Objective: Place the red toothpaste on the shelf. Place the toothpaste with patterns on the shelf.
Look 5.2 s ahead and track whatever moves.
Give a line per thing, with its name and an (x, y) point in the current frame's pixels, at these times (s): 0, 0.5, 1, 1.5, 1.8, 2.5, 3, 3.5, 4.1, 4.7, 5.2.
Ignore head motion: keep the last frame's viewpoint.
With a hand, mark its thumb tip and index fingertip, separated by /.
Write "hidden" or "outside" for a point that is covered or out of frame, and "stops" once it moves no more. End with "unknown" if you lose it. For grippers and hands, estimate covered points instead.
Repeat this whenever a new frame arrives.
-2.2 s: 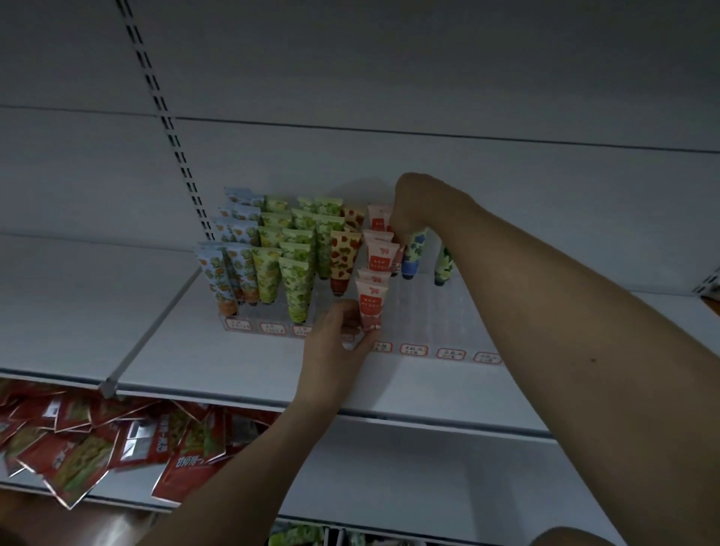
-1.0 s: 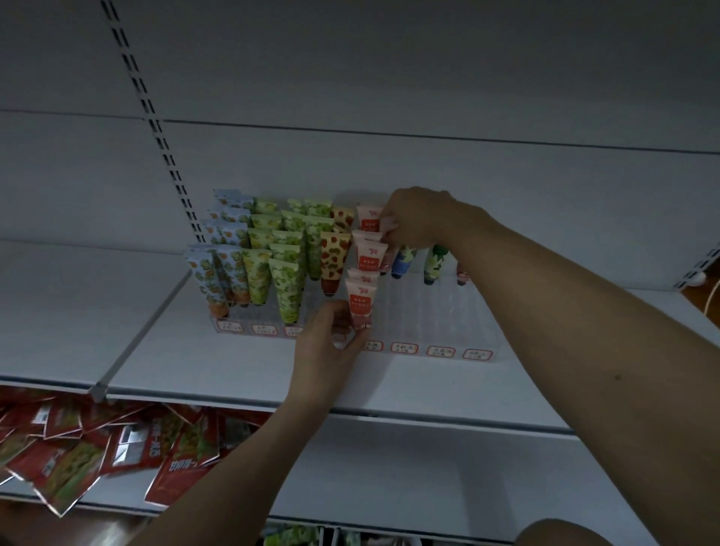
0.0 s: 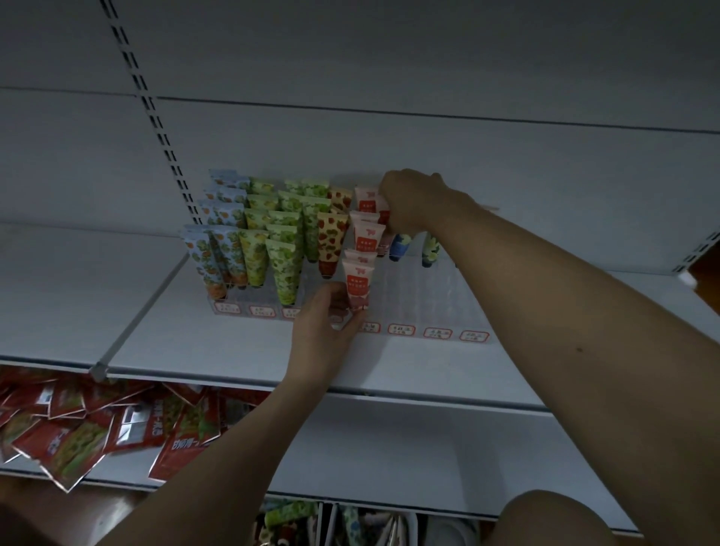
strawberry-patterned tube: hidden hidden hidden hidden hidden hidden hidden outside (196, 506) (190, 421) (223, 352)
strawberry-patterned tube: hidden hidden hidden hidden hidden hidden hidden outside (259, 486) (271, 425) (309, 351)
left hand: (364, 312)/(352, 290) (364, 312)/(353, 290) (364, 312)/(353, 291) (347, 304)/(330, 288) (283, 363)/(280, 367) outside outside outside (203, 501)/(200, 500) (195, 407)/(209, 403) (231, 343)/(233, 330)
right hand: (397, 216)/(398, 205) (396, 214)/(389, 201) (388, 230)/(395, 211) (384, 174)/(396, 196) (323, 282)/(345, 319) outside (278, 534)/outside (279, 544)/(296, 541) (288, 486)/(294, 478) (281, 440)/(273, 437) (311, 361)/(304, 351)

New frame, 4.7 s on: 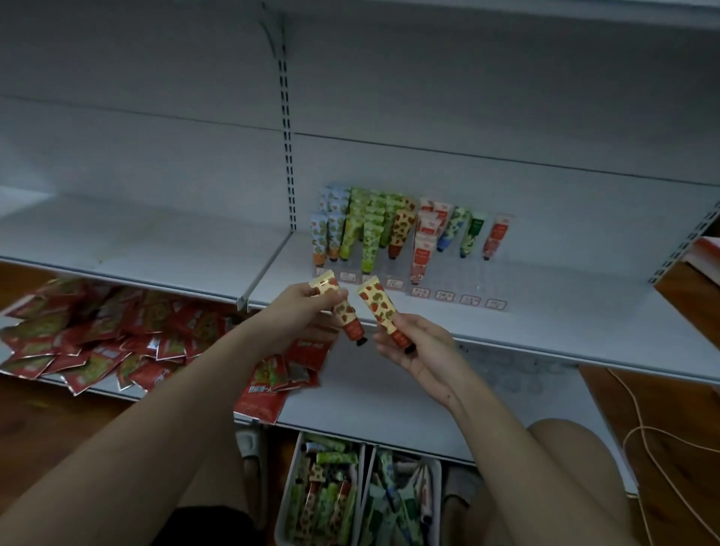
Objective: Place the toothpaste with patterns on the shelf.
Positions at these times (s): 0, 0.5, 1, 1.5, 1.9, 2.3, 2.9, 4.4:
strawberry-patterned tube: (339, 306) (359, 271) (388, 190) (410, 170) (406, 176) (412, 172) (420, 156) (380, 200)
strawberry-patterned tube: (385, 312) (406, 275) (449, 223) (450, 168) (427, 177) (447, 149) (443, 136) (394, 181)
clear display rack with blue and green tubes: (360, 261) (360, 261) (360, 261) (360, 261) (360, 261) (360, 261) (360, 261) (320, 255)
left hand: (349, 293)/(344, 303) (368, 262)/(361, 262) (393, 178)/(389, 177) (412, 160)/(408, 155) (411, 166)/(408, 162) (415, 164)/(414, 156) (400, 227)/(400, 231) (340, 277)/(343, 285)
right hand: (391, 319)/(384, 320) (409, 279)/(401, 277) (444, 224)/(437, 219) (436, 185)/(455, 184) (423, 197)/(432, 189) (424, 165)/(430, 164) (417, 154)/(423, 145) (388, 198)/(390, 191)

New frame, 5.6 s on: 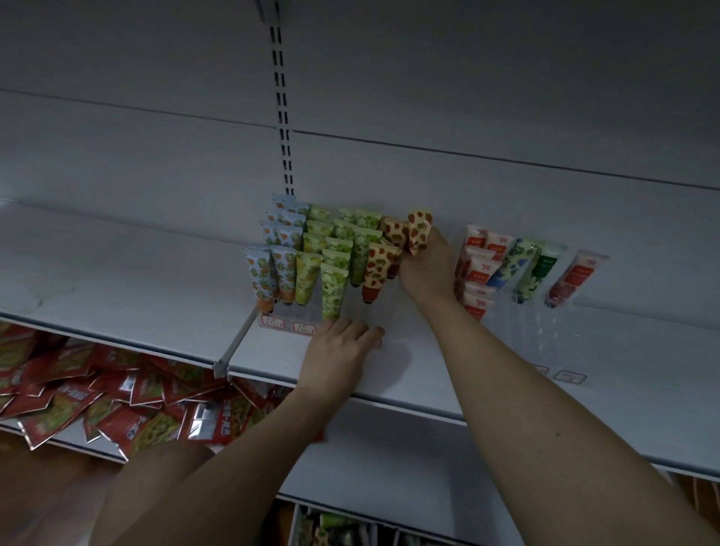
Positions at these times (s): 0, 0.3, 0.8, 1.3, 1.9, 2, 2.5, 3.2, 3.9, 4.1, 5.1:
strawberry-patterned tube: (419, 234) (419, 232) (424, 235) (414, 241) (413, 242) (410, 245) (405, 252) (416, 263) (400, 263) stops
right hand: (405, 248)/(404, 242) (402, 250)/(399, 243) (394, 253)/(396, 245) (395, 258)/(393, 244) (398, 256)/(403, 243) (395, 260)/(402, 241) (394, 265)/(398, 244) (416, 261)/(413, 264) (403, 270)/(397, 263) (399, 269)/(394, 261) (394, 277)/(396, 268)

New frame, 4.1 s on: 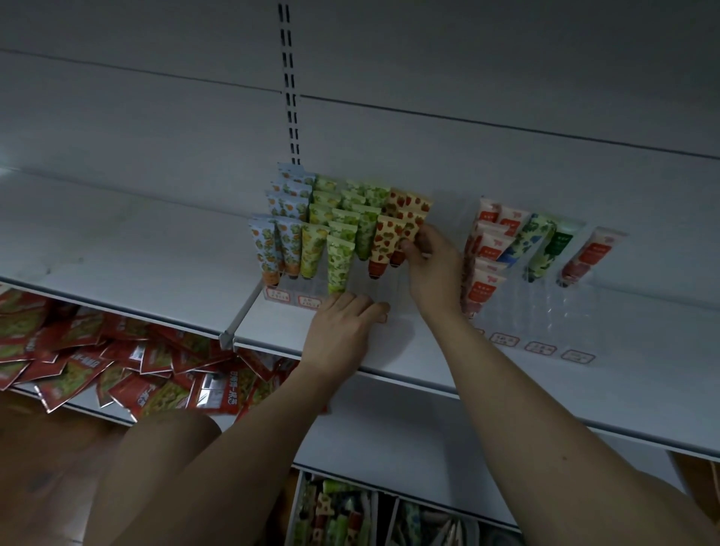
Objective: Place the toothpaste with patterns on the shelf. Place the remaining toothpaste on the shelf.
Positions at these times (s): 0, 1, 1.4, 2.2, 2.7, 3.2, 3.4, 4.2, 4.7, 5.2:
strawberry-patterned tube: (408, 236) (405, 232) (406, 232) (427, 231) stops
clear display rack with blue and green tubes: (330, 281) (329, 282) (331, 281) (331, 281) (355, 276) stops
strawberry-patterned tube: hidden hidden hidden hidden hidden outside outside (354, 523) (344, 522) (352, 519)
left hand: (365, 323)/(382, 312) (365, 323)/(382, 315) (364, 323)/(381, 314) (366, 324)/(379, 318) (396, 317)/(396, 325) (375, 325)/(372, 321) (349, 381)/(340, 393) (325, 540)/(320, 533) (321, 532)/(316, 521) (329, 516)/(328, 519)
right hand: (408, 243)/(403, 235) (403, 252)/(405, 242) (406, 258)/(400, 244) (392, 270)/(403, 268) (427, 267)/(423, 267) (421, 289)/(416, 301) (399, 351)/(392, 367) (346, 544)/outside (343, 537)/(346, 532) (344, 515)/(353, 506)

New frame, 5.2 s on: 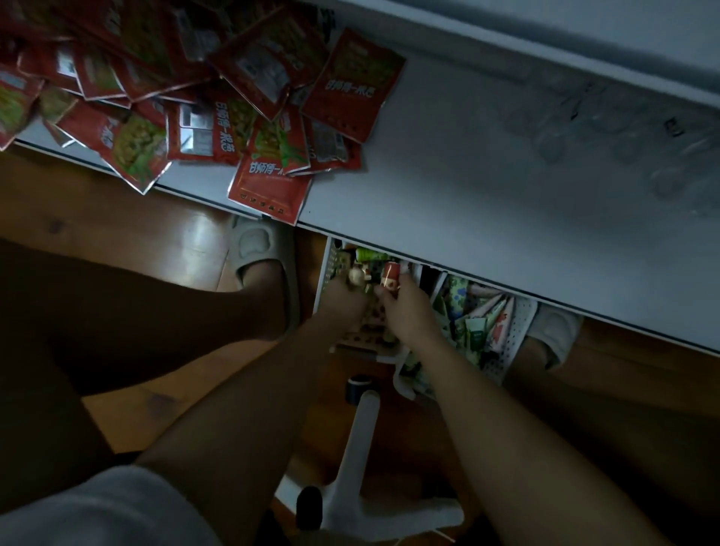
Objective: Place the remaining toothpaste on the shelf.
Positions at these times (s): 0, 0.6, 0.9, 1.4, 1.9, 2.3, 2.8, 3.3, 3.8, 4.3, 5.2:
strawberry-patterned tube: hidden hidden (349, 335) (395, 290) (456, 356) hidden outside hidden hidden hidden hidden
strawberry-patterned tube: (388, 290) (321, 299) (308, 300) (268, 324) hidden hidden hidden hidden hidden hidden hidden
strawberry-patterned tube: (358, 279) (339, 287) (333, 288) (314, 272) (156, 341) (73, 159) (165, 25) outside outside outside outside
left hand: (361, 283)/(360, 284) (334, 288)/(337, 292) (332, 292)/(329, 289) (338, 286)/(340, 271) (202, 286)/(361, 169) (154, 36)/outside outside outside outside outside outside
right hand: (379, 284)/(389, 275) (363, 342)/(356, 335) (371, 342)/(364, 341) (411, 265)/(393, 272) (483, 170)/(409, 236) unknown

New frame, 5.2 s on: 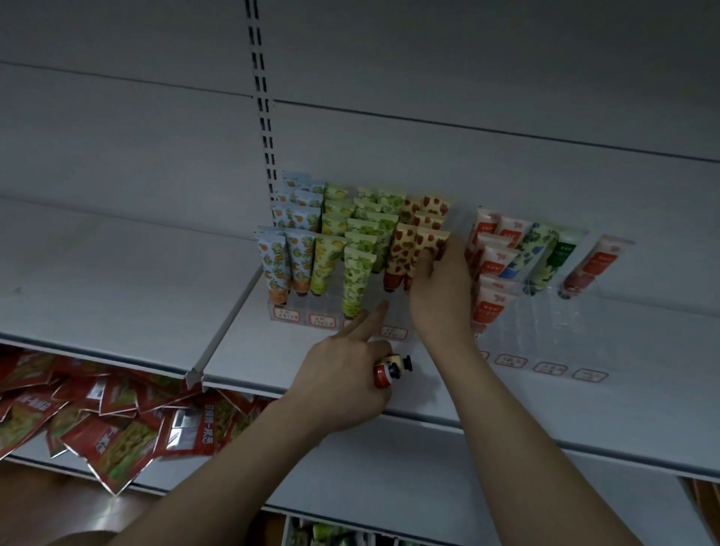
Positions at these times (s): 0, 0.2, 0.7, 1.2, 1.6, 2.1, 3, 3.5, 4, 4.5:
strawberry-patterned tube: (385, 375) (384, 373) (387, 375) (383, 374) (381, 371) (350, 367) (355, 335) (391, 308) (421, 278) (397, 271)
strawberry-patterned tube: (397, 364) (396, 362) (401, 365) (396, 363) (396, 361) (369, 340) (343, 362) (348, 372) (373, 355) (378, 366)
left hand: (383, 380)/(390, 363) (384, 378)/(389, 363) (387, 380)/(391, 363) (383, 379)/(389, 364) (383, 377)/(389, 360) (391, 347)/(399, 336) (358, 312)/(399, 284) (369, 334)/(400, 304) (380, 365)/(408, 336) (373, 364)/(389, 318)
right hand: (429, 246)/(428, 246) (423, 249)/(432, 246) (424, 256)/(429, 251) (422, 258)/(427, 254) (418, 267)/(424, 258) (403, 284)/(387, 296) (371, 354)/(363, 371) (410, 324)/(399, 314) (442, 261)/(438, 255) (412, 254)/(409, 245)

